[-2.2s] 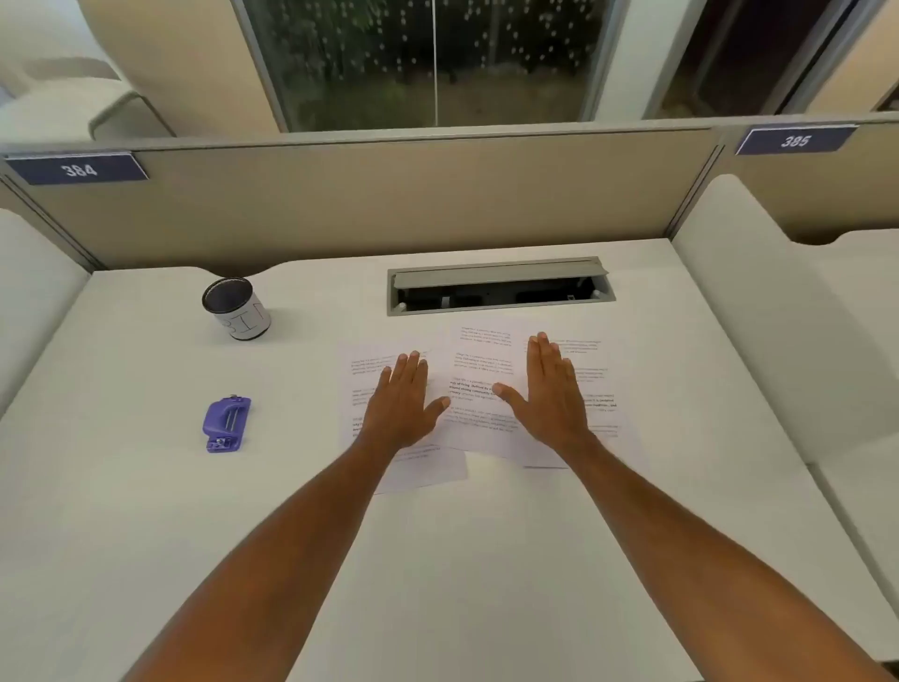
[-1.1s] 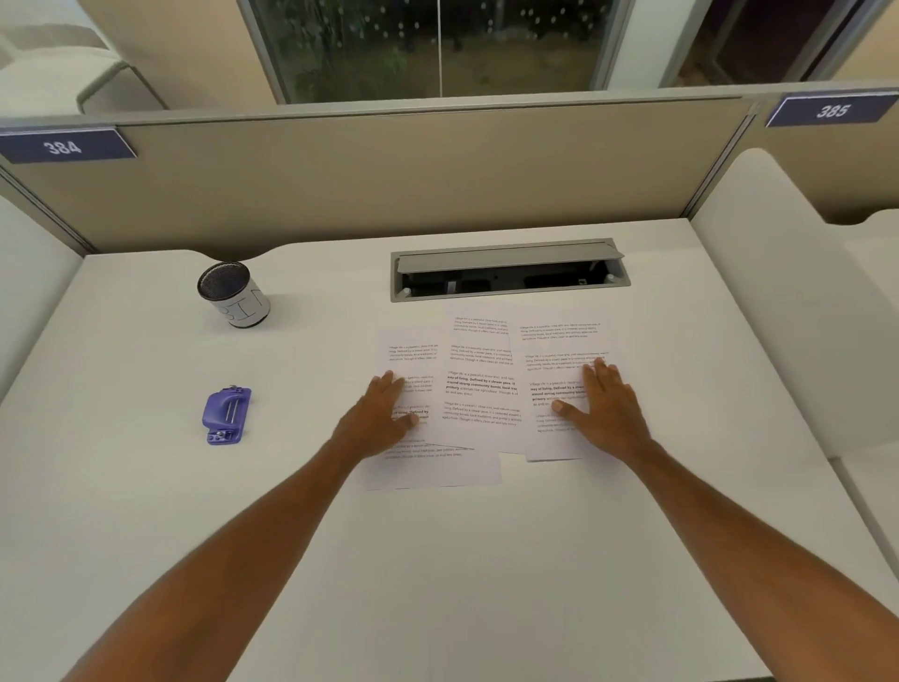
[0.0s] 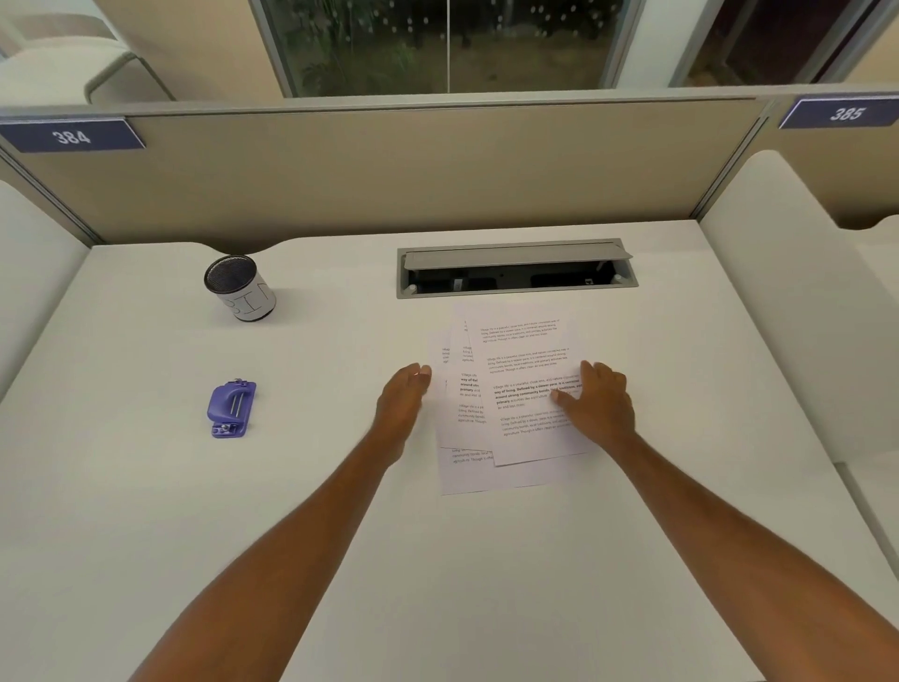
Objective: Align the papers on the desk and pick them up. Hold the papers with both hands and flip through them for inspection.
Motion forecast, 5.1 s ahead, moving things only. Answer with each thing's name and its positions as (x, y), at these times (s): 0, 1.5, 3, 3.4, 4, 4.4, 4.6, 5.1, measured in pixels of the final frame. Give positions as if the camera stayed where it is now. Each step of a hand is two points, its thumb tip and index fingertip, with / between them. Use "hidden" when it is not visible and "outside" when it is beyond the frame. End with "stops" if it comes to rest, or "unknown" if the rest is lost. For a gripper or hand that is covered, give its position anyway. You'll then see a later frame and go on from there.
stack of printed white papers: (511, 398) (505, 392) (491, 311) (495, 315) (497, 315) (450, 291) (441, 269) (467, 309)
left hand: (427, 371)/(433, 376) (479, 450)/(474, 409) (442, 327)/(440, 310) (445, 317)/(431, 288) (451, 318)/(442, 296) (408, 304)/(407, 290) (398, 304)/(399, 290) (373, 305)/(356, 303)
right hand: (556, 393)/(586, 371) (532, 400)/(562, 389) (538, 345)/(541, 318) (528, 334)/(535, 303) (519, 337)/(530, 305) (534, 364)/(538, 344) (524, 362)/(527, 341) (529, 340)/(539, 315)

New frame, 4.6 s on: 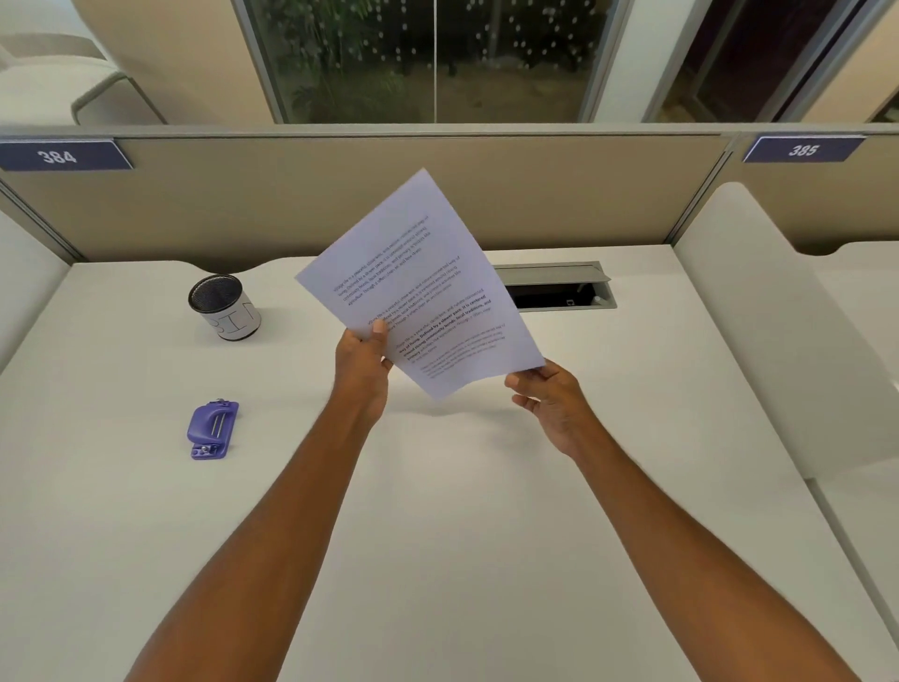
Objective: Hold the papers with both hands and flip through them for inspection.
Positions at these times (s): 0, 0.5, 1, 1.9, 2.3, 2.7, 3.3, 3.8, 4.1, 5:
stack of printed white papers: (426, 291) (451, 331) (460, 354) (456, 346) (468, 311) (494, 304) (472, 337) (471, 343) (435, 289) (469, 318)
left hand: (383, 325)/(385, 311) (358, 326)/(342, 324) (397, 357)/(393, 342) (396, 357)/(393, 343) (421, 358)/(414, 341) (402, 349)/(391, 344) (445, 342)/(438, 324) (447, 350)/(440, 329) (418, 321)/(408, 298) (387, 331)/(382, 320)
right hand: (507, 382)/(510, 362) (512, 360)/(521, 336) (519, 362)/(526, 343) (535, 373)/(535, 362) (496, 348)/(507, 320) (515, 326)/(525, 304) (491, 352)/(498, 330) (488, 369)/(495, 348) (514, 366)/(516, 348) (532, 341)/(535, 322)

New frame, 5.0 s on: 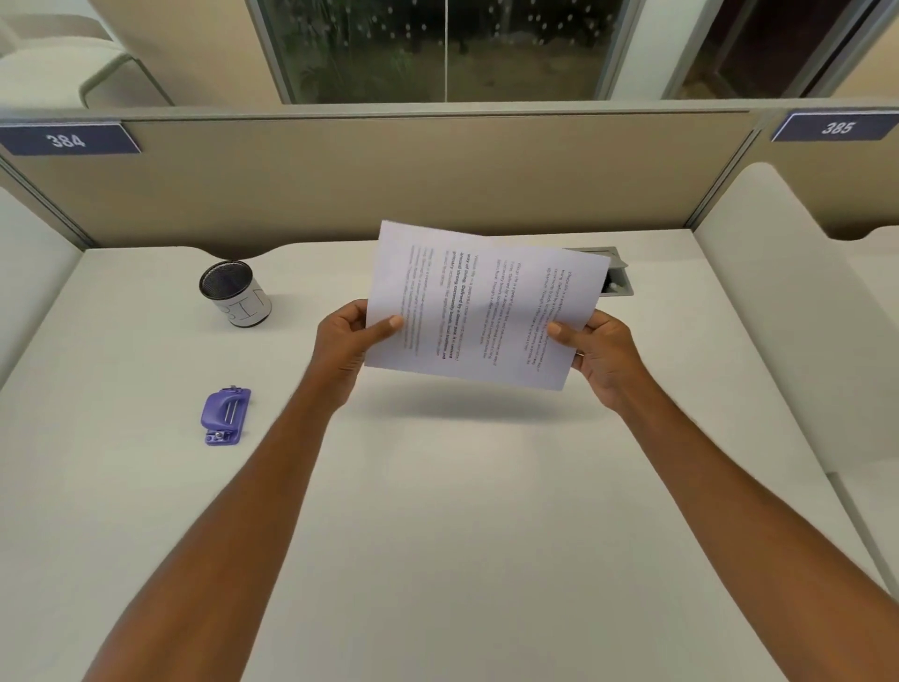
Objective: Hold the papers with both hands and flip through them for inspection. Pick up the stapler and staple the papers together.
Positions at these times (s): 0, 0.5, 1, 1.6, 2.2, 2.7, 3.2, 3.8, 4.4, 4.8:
stack of printed white papers: (483, 307) (474, 320) (472, 354) (458, 324) (485, 294) (475, 364) (477, 369) (461, 368) (442, 365) (436, 368)
left hand: (400, 320)/(394, 308) (405, 337)/(396, 317) (408, 367)/(400, 346) (406, 356)/(397, 336) (441, 354)/(431, 336) (436, 352)/(439, 349) (446, 363)/(439, 355) (366, 365)/(369, 363) (211, 389)/(206, 386) (222, 403)/(224, 404)
right hand: (547, 330)/(551, 311) (541, 336)/(543, 317) (524, 374)/(530, 352) (537, 361)/(538, 347) (489, 339)/(500, 312) (501, 383)/(495, 357) (498, 373)/(501, 357) (479, 368)/(480, 350) (455, 365)/(459, 351) (449, 367)/(454, 352)

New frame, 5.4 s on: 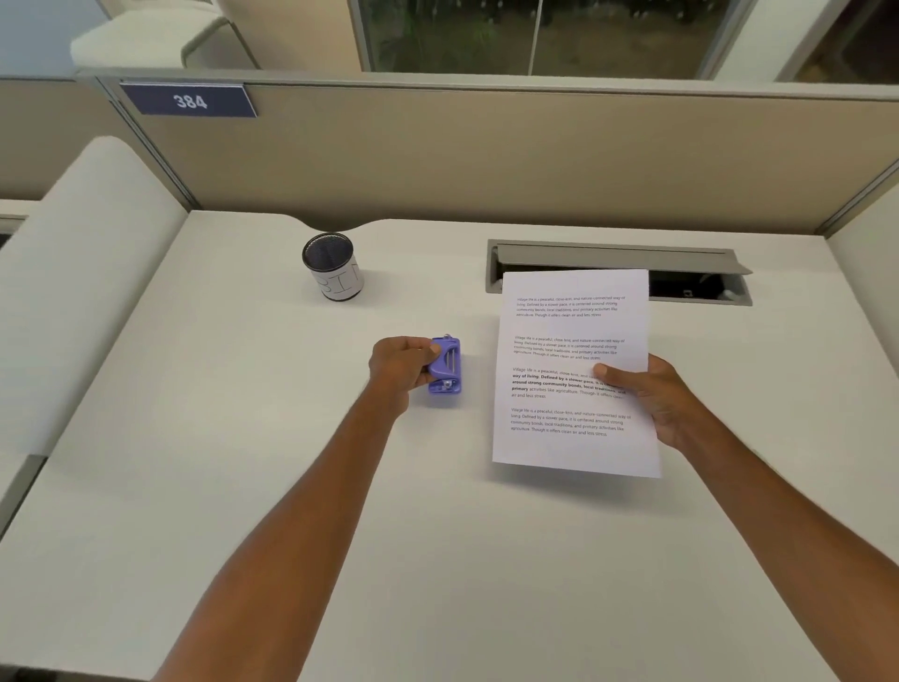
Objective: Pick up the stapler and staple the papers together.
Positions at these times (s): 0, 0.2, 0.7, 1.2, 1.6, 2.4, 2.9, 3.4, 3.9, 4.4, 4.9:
stack of printed white papers: (576, 370) (590, 378) (643, 402) (638, 410) (621, 411) (611, 414) stops
purple hole punch (stapler): (442, 364) (481, 369) (546, 383) stops
left hand: (436, 354)/(434, 354) (476, 356)/(470, 356) (542, 371)/(534, 370) (543, 374)/(534, 373) (545, 374)/(528, 371) (546, 372)/(530, 374) (546, 374)/(529, 376) (553, 371)/(508, 361) (553, 382)/(458, 345) (554, 385)/(463, 342) (561, 373)/(472, 345)
right hand: (595, 373)/(594, 357) (611, 381)/(608, 363) (663, 404)/(657, 388) (657, 412)/(650, 396) (641, 411)/(637, 394) (656, 397)/(665, 379) (653, 394)/(675, 377) (647, 394)/(686, 370) (677, 403)/(684, 384) (676, 408)/(683, 393) (667, 412)/(682, 393)

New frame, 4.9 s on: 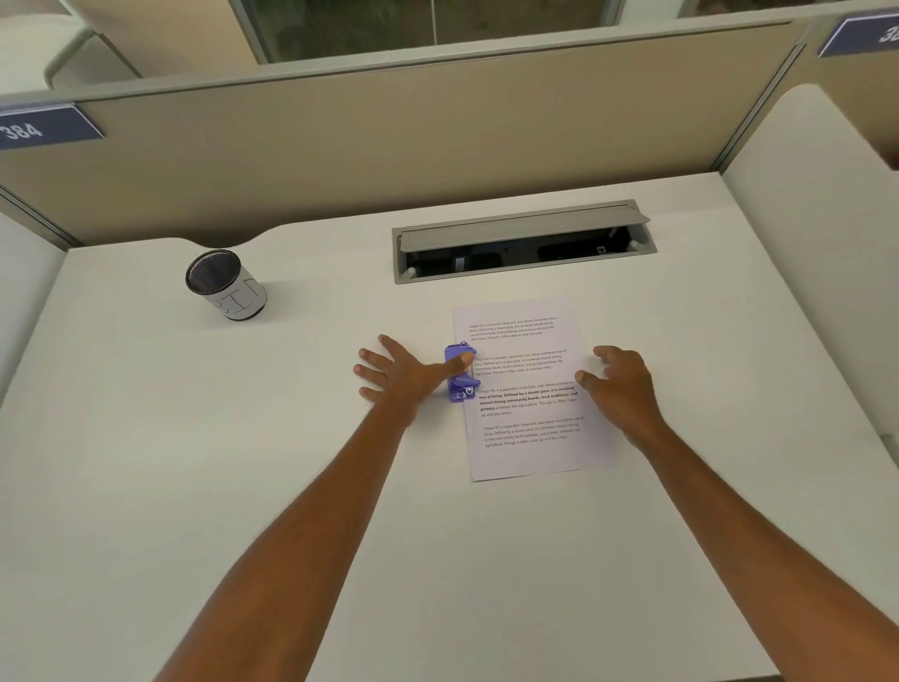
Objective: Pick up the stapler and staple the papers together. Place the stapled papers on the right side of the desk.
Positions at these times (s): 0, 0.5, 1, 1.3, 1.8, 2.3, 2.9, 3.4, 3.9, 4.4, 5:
stack of printed white papers: (525, 387) (525, 387) (524, 386) (525, 387) (516, 381) (510, 383) (501, 381) (492, 372) (528, 379) (547, 376) (542, 372)
left hand: (470, 356)/(383, 342) (510, 487)/(493, 455) (510, 506)/(491, 470) (514, 495)/(492, 459) (511, 507)/(490, 473) (512, 496)/(492, 463) (510, 489)/(494, 487) (498, 485)/(493, 493) (505, 478)/(495, 493) (463, 444)/(471, 459) (454, 374)/(464, 372)
right hand: (581, 374)/(596, 352) (602, 411)/(612, 396) (605, 426)/(620, 412) (592, 404)/(609, 400) (566, 374)/(570, 394) (572, 343)/(547, 385) (564, 346)/(533, 380) (580, 347)/(568, 368) (551, 344)/(553, 356) (589, 372)/(584, 363) (596, 368)/(590, 349)

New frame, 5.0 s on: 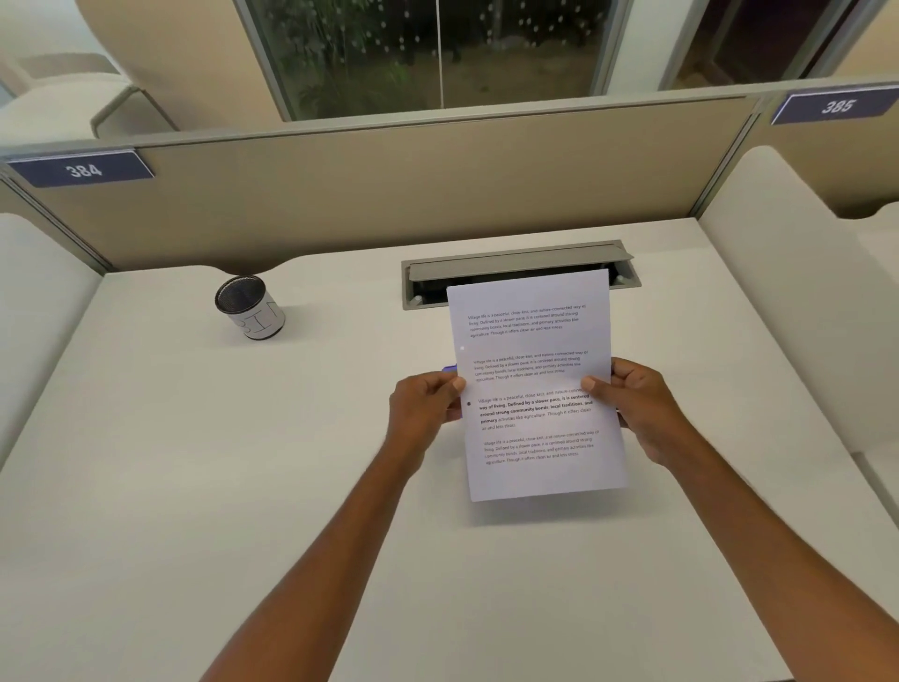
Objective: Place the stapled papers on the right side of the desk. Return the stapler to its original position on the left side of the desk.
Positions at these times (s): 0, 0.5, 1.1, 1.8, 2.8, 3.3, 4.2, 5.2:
stack of printed white papers: (537, 385) (537, 386) (651, 369) (716, 361) stops
purple hole punch (stapler): (451, 371) (451, 371) (451, 371) (451, 371) (451, 371) (461, 389) (459, 387) (253, 418)
left hand: (457, 385)/(466, 384) (459, 383)/(467, 378) (582, 359)/(583, 361) (662, 352)/(660, 353) (550, 356)/(557, 357) (452, 381)/(452, 388) (451, 382)/(453, 381) (235, 411)/(239, 407)
right hand: (584, 382)/(579, 365) (584, 381)/(580, 366) (695, 358)/(694, 350) (758, 346)/(764, 343) (623, 351)/(621, 346) (492, 385)/(487, 393) (474, 384)/(481, 397) (281, 420)/(275, 429)

